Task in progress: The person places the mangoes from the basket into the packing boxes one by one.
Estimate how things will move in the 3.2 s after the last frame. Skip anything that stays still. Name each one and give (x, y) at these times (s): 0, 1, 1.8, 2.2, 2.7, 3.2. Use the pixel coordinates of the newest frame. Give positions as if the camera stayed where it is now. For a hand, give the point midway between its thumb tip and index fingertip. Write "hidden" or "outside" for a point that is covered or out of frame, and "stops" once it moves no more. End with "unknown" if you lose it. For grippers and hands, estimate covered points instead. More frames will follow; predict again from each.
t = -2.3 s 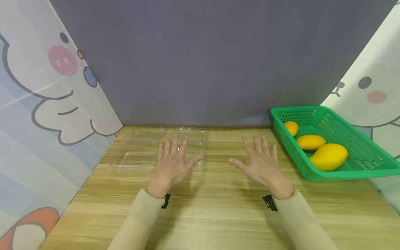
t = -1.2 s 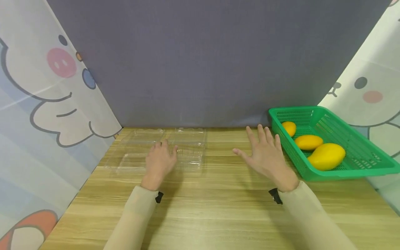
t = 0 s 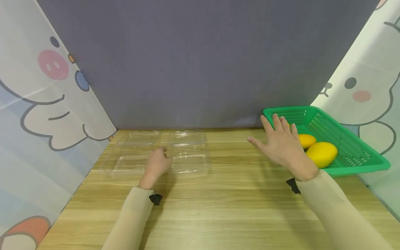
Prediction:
clear plastic clamshell box: (188, 153) (192, 154) (193, 154) (194, 155) (196, 155) (199, 156)
left hand: (164, 156) (167, 157) (167, 157) (168, 157) (171, 157) (174, 158)
right hand: (258, 125) (285, 119) (303, 120) (309, 121) (317, 123) (322, 126)

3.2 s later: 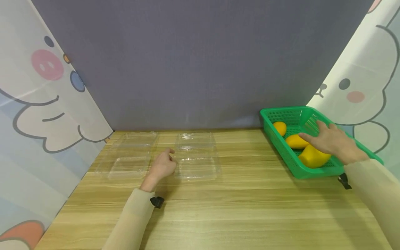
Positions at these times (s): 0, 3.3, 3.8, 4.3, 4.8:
large yellow mango: (315, 156) (318, 158) (317, 154) (317, 148) (317, 142)
right hand: (317, 126) (315, 153) (313, 146) (312, 138) (314, 129)

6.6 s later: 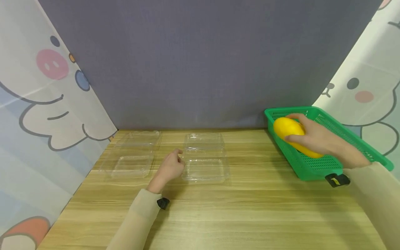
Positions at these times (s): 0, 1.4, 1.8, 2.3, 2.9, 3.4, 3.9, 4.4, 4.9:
large yellow mango: (298, 137) (271, 144) (264, 145) (257, 149) (249, 150) (244, 153) (239, 155) (234, 157) (227, 158)
right hand: (289, 127) (262, 135) (254, 137) (248, 140) (241, 143) (235, 146) (229, 148) (224, 150) (218, 152)

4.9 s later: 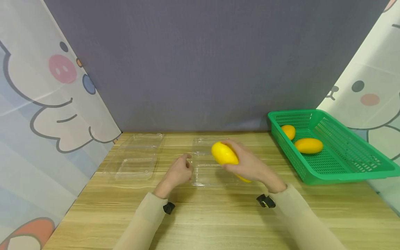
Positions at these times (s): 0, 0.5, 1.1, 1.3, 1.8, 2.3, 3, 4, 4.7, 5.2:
large yellow mango: (231, 161) (226, 162) (222, 163) (221, 164) (219, 167) (217, 169) stops
right hand: (222, 155) (216, 156) (212, 159) (210, 159) (207, 164) (205, 166) (205, 174) (203, 173) (214, 158) (227, 149)

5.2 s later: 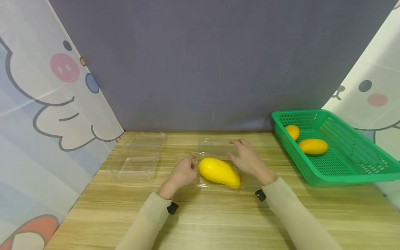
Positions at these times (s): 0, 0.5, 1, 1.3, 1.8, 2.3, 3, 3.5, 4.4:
right hand: (229, 149) (239, 150) (238, 154) (239, 153) (239, 148) (240, 142) (242, 132) (244, 127) (247, 137)

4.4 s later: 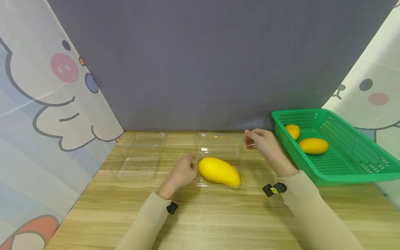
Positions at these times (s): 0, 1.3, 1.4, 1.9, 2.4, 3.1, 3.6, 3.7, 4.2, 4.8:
clear plastic clamshell box: (219, 162) (219, 169) stops
left hand: (195, 164) (192, 156) (192, 156) (196, 160) (196, 162) (196, 163) (195, 165) (195, 165) (196, 168) (196, 168)
right hand: (247, 136) (246, 160) (246, 161) (246, 166) stops

